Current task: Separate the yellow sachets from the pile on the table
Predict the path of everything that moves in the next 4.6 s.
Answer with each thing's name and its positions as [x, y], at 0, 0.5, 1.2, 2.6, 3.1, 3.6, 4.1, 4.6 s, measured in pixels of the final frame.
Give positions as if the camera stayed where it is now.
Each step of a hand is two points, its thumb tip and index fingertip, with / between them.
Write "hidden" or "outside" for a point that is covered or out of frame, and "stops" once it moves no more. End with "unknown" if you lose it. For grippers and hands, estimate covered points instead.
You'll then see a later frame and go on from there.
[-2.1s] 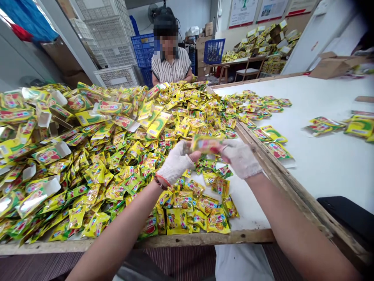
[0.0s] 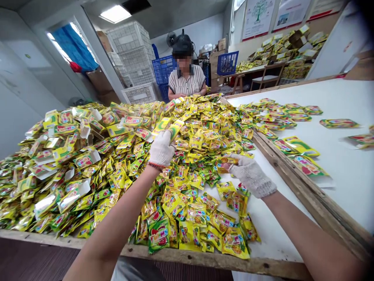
yellow-green watermelon carton: [174, 130] [203, 169] [202, 177] [204, 178] [207, 179] [207, 181] [198, 176] [212, 166]
small bunch of yellow sachets: [225, 164] [225, 164] [222, 173] [217, 173] hidden hidden hidden hidden
left hand: [175, 142]/[174, 134] [208, 181]/[200, 158] [204, 188]/[202, 175] [199, 188]/[204, 169] [199, 188]/[205, 169] [202, 188]/[208, 168] [205, 175]/[196, 166] [205, 162]/[199, 156]
right hand: [222, 165]/[219, 160] [222, 161]/[221, 161] [219, 174]/[215, 168] [214, 176]/[212, 174] [216, 176]/[220, 182] [210, 184]/[215, 189] [210, 181]/[205, 180] [228, 165]/[228, 165]

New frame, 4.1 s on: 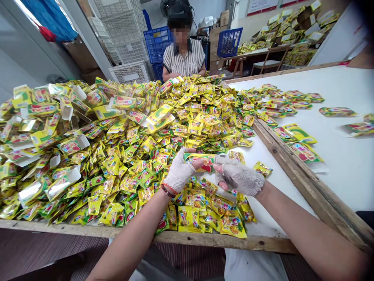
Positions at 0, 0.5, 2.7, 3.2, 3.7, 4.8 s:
yellow-green watermelon carton: [200, 162] [209, 151] [309, 116] stops
yellow-green watermelon carton: [161, 123] [161, 123] [154, 109] [201, 145] [201, 164] [204, 165]
yellow-green watermelon carton: [158, 114] [158, 114] hidden [200, 130] [188, 143] [188, 143]
small bunch of yellow sachets: hidden hidden [223, 150] [217, 153] [224, 150] [215, 162]
left hand: [206, 161]/[196, 152] [207, 147]/[199, 142] [174, 117]/[166, 106] [206, 147]/[198, 131] [201, 171]/[201, 155] [198, 172]/[200, 156]
right hand: [212, 167]/[205, 166] [229, 151]/[229, 150] [222, 146]/[225, 148] [218, 148]/[209, 151] [222, 146]/[222, 149] [213, 162]/[214, 163]

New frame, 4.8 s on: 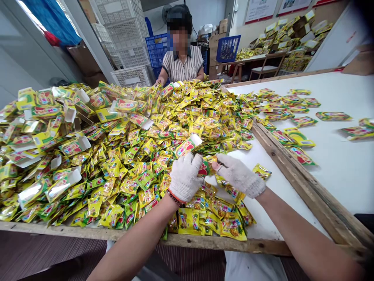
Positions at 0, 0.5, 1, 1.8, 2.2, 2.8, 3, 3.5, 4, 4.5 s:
yellow-green watermelon carton: [204, 167] [208, 169] [203, 161] [355, 116] stops
yellow-green watermelon carton: [188, 146] [188, 146] [188, 146] [188, 146] [188, 146] [190, 144] [201, 156] [208, 169] [207, 166] [204, 161]
small bunch of yellow sachets: hidden hidden hidden [217, 168] [212, 161] [222, 155] [227, 153] [220, 163] hidden hidden
left hand: [198, 174]/[200, 159] [203, 175]/[205, 157] [205, 159]/[196, 153] [209, 161]/[208, 162] [211, 163]/[202, 161] [194, 155]/[186, 145] [197, 163]/[193, 153] [208, 178]/[205, 164] [204, 174]/[203, 161] [208, 167]/[195, 148]
right hand: [213, 164]/[214, 166] [208, 175]/[211, 178] [213, 160]/[216, 164] [224, 174]/[224, 170] [218, 157]/[225, 163] [221, 152]/[225, 154] [227, 146]/[228, 147] [217, 159]/[217, 159] [217, 163]/[218, 168] [212, 163]/[215, 170]

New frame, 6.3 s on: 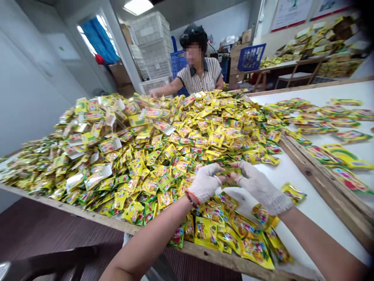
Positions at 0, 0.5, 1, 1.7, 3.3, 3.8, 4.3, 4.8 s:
yellow-green watermelon carton: [164, 127] [161, 130] [191, 157] [219, 176] [228, 170] hidden hidden hidden
small bunch of yellow sachets: [228, 173] [230, 180] [240, 165] [239, 175] hidden hidden hidden hidden
small bunch of yellow sachets: hidden hidden hidden hidden hidden [226, 196] [231, 183] [230, 177]
left hand: [231, 179]/[227, 176] [167, 128]/[167, 127] [185, 162]/[191, 145] [222, 186]/[214, 173] [228, 172]/[220, 168] [205, 182]/[208, 178] [212, 175]/[211, 170] [217, 172]/[216, 170]
right hand: [231, 175]/[231, 171] [229, 176]/[227, 175] [238, 164]/[240, 168] [240, 176]/[237, 172] [236, 170]/[245, 176] [228, 201]/[220, 192] [233, 182]/[232, 178] [232, 176]/[235, 177]

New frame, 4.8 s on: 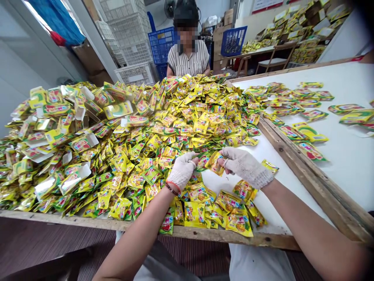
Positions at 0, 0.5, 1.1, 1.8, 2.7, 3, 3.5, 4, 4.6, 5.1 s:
yellow-green watermelon carton: [135, 121] [135, 121] [147, 120] [206, 160] [215, 172] [207, 162] [210, 168] [212, 153] hidden hidden
small bunch of yellow sachets: [214, 162] [213, 164] [224, 155] [229, 153] [224, 160] hidden hidden hidden hidden hidden
small bunch of yellow sachets: hidden hidden hidden hidden hidden hidden hidden hidden [228, 203] [223, 179]
left hand: [202, 159]/[202, 157] [216, 164]/[209, 164] [151, 128]/[156, 125] [209, 171]/[204, 155] [216, 183]/[212, 162] [208, 174]/[204, 156] [207, 176]/[208, 155] [208, 157]/[202, 151] [196, 173]/[193, 175] [196, 152]/[196, 154]
right hand: [216, 161]/[220, 161] [212, 161]/[212, 156] [221, 152]/[223, 155] [225, 145]/[229, 148] [221, 153]/[222, 154] [220, 156]/[219, 159] [213, 172]/[220, 178] [226, 147]/[230, 156] [221, 183]/[216, 178] [222, 176]/[226, 174]

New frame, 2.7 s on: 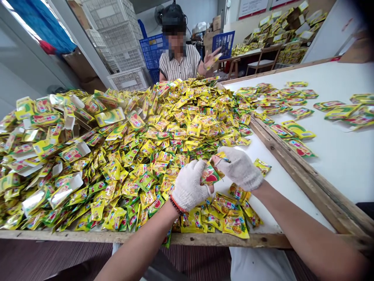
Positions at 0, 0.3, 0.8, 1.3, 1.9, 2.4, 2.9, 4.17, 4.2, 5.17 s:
yellow-green watermelon carton: [209, 175] [200, 166] [203, 171] [204, 156] hidden hidden hidden hidden hidden hidden
yellow-green watermelon carton: [136, 120] [136, 120] [136, 120] [136, 120] [136, 120] [136, 120] [136, 120] [165, 134] [166, 134] [197, 167]
small bunch of yellow sachets: hidden hidden hidden hidden [224, 205] [217, 181] [212, 168] [216, 161] [217, 159] [212, 161]
left hand: [211, 186]/[206, 165] [202, 177]/[197, 159] [202, 179]/[201, 158] [201, 160]/[195, 155] [190, 177]/[188, 179] [190, 156]/[189, 157] [205, 164]/[202, 164] unknown
right hand: [214, 155]/[215, 156] [212, 158]/[212, 162] [206, 175]/[214, 181] [218, 150]/[222, 158] [216, 185]/[211, 180] [216, 178]/[220, 176] [214, 158]/[217, 160] [211, 155]/[213, 159] [213, 153]/[215, 157] [211, 161]/[214, 167]

